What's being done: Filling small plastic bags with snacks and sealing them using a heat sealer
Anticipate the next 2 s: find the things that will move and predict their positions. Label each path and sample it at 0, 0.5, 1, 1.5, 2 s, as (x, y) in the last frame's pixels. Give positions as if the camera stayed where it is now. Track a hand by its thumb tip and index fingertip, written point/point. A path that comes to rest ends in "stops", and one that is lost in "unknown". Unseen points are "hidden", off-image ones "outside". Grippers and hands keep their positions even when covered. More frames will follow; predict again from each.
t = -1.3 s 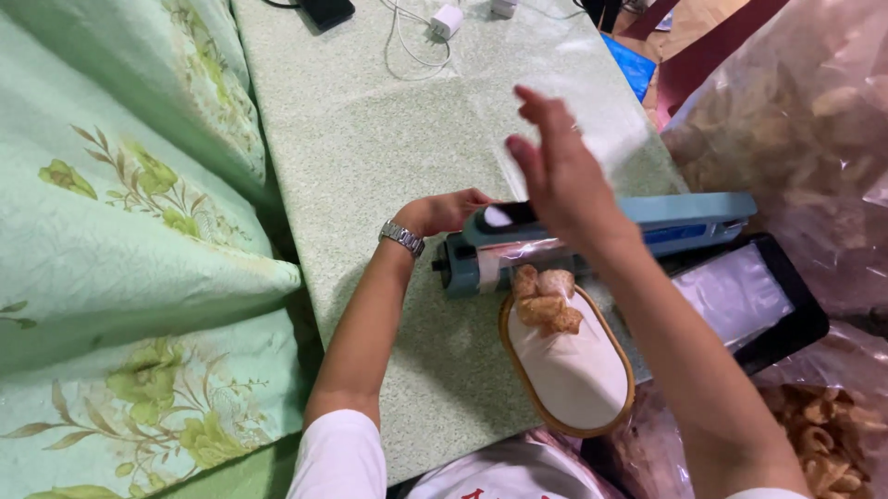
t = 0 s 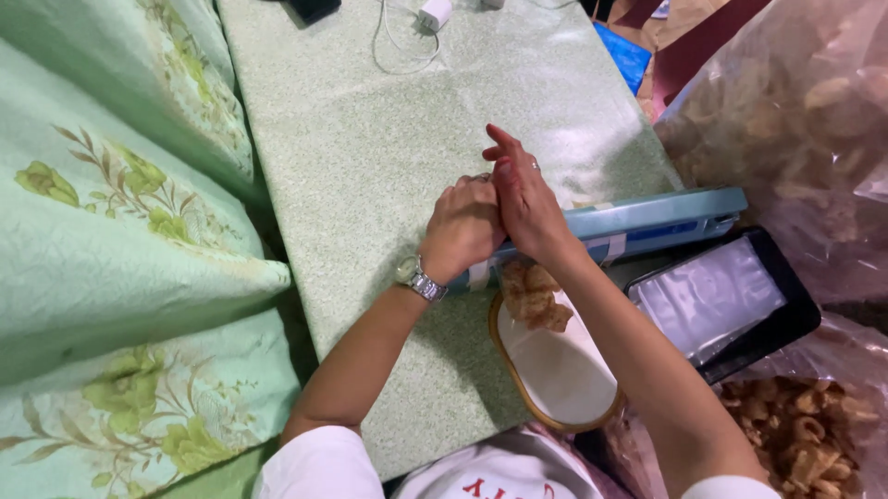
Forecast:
blue heat sealer: (599, 233) (597, 247) (597, 250) (600, 250) (612, 254)
left hand: (509, 225)/(497, 206) (525, 198)/(502, 197) (523, 198)/(499, 197) (525, 198)/(499, 198) (616, 158)/(589, 136)
right hand: (511, 155)/(495, 123) (564, 289)/(563, 278) (534, 286)/(532, 271) (525, 291)/(530, 277) (545, 319)/(543, 276)

